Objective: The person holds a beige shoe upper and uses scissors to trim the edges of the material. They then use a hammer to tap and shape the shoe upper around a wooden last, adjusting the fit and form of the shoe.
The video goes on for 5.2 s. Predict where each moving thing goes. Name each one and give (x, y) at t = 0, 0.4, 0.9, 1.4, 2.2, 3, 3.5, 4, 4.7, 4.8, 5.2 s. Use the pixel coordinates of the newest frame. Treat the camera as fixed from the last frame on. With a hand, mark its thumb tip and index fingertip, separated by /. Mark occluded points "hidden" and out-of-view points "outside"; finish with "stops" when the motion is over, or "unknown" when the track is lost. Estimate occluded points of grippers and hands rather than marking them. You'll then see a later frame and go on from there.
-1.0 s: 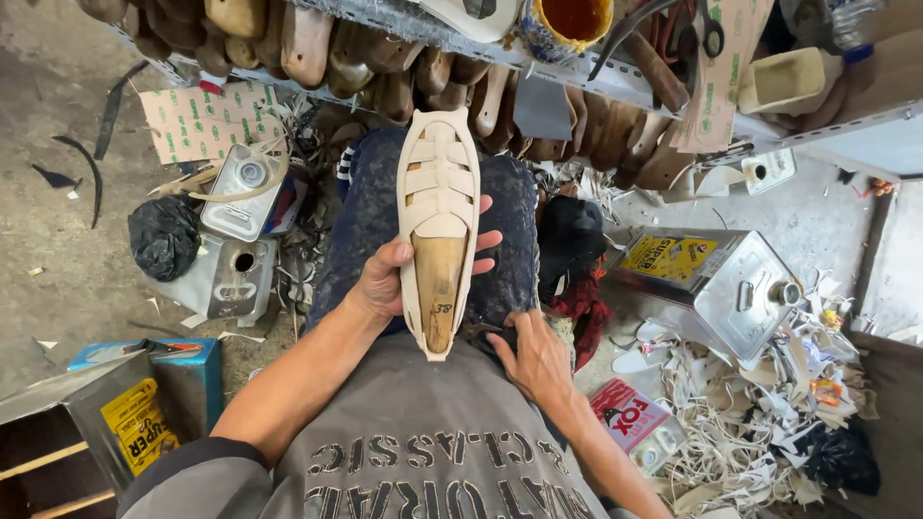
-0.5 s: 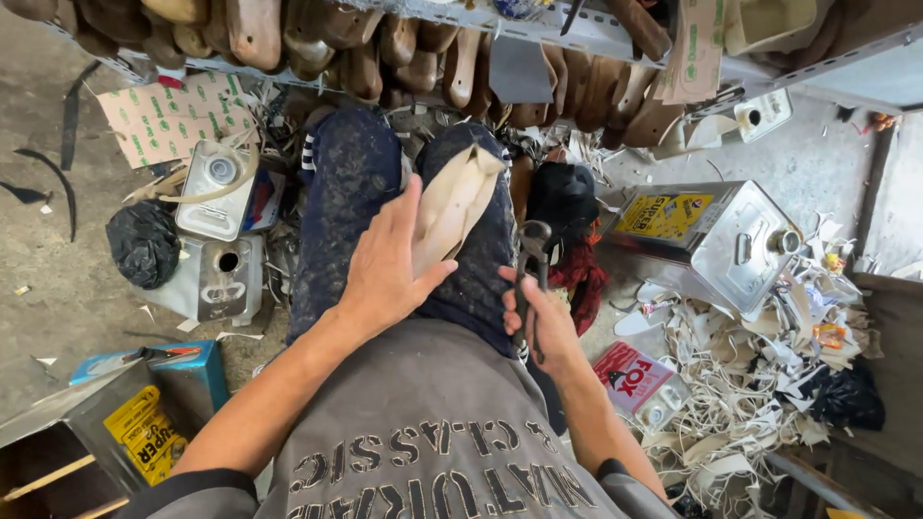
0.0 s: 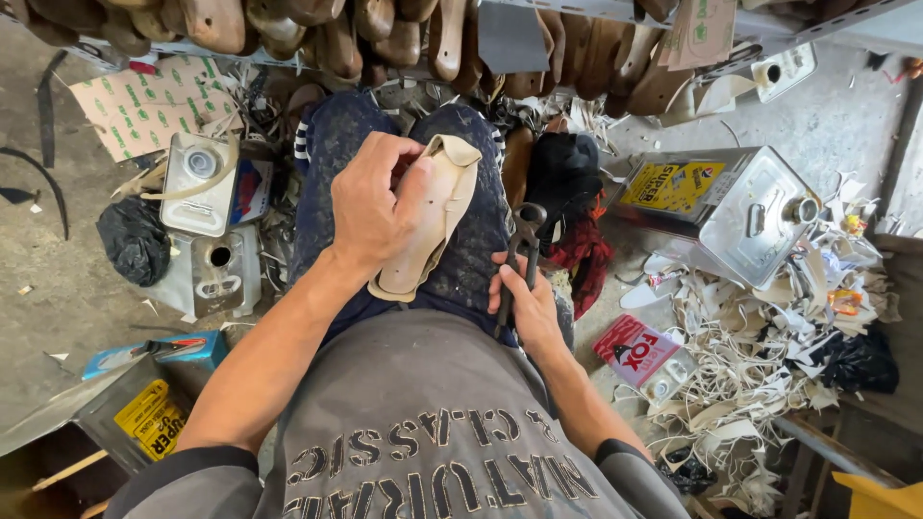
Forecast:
beige shoe upper on wooden last: (428, 219) (449, 202) (402, 200) (402, 188) (405, 180) (412, 186) (402, 189) (415, 185) (409, 197) stops
dark metal lasting pliers: (519, 264) (555, 278) (511, 248) (502, 232) (502, 224) (500, 249) (498, 237) (503, 214) (505, 224) (507, 220) (501, 234)
left hand: (432, 160)/(426, 156) (465, 225)/(466, 150) (456, 214)/(464, 157) (454, 204)/(464, 147) (452, 192)/(461, 150) (458, 207)/(475, 157) (473, 183)/(466, 166) (466, 193)/(456, 163) (451, 201)/(456, 161) (452, 198)/(455, 163) (452, 199)/(453, 171)
right hand: (506, 266)/(494, 258) (567, 278)/(530, 264) (512, 266)/(520, 218) (505, 259)/(511, 234) (504, 255)/(511, 230) (501, 263)/(504, 237) (498, 260)/(489, 236) (501, 244)/(509, 198) (528, 248)/(513, 207) (527, 239)/(525, 221) (520, 258)/(510, 226)

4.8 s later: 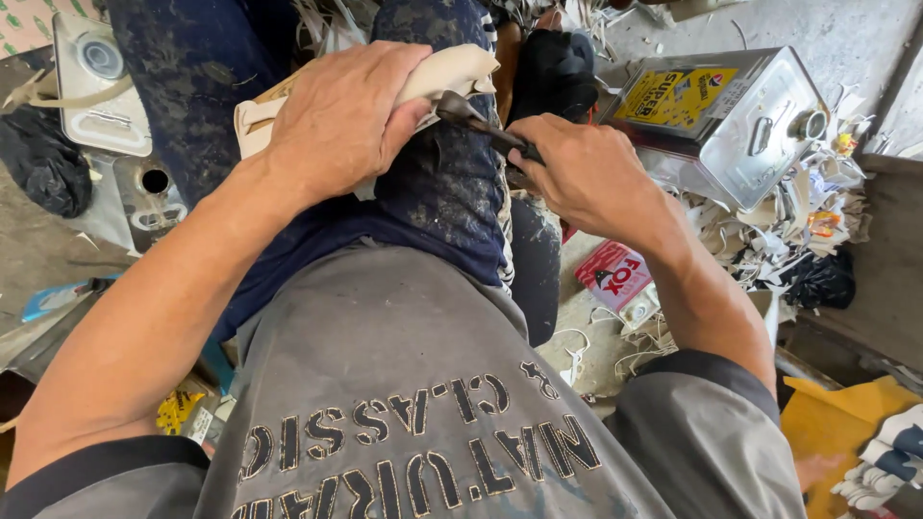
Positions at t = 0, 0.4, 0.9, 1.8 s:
dark metal lasting pliers: (496, 134) (489, 152) (497, 150) (461, 266)
left hand: (422, 104)/(423, 51) (423, 106)/(422, 64) (436, 106)/(426, 68) (463, 104)/(431, 79)
right hand: (521, 159)/(519, 135) (512, 182)/(499, 142) (505, 166)/(498, 138) unknown

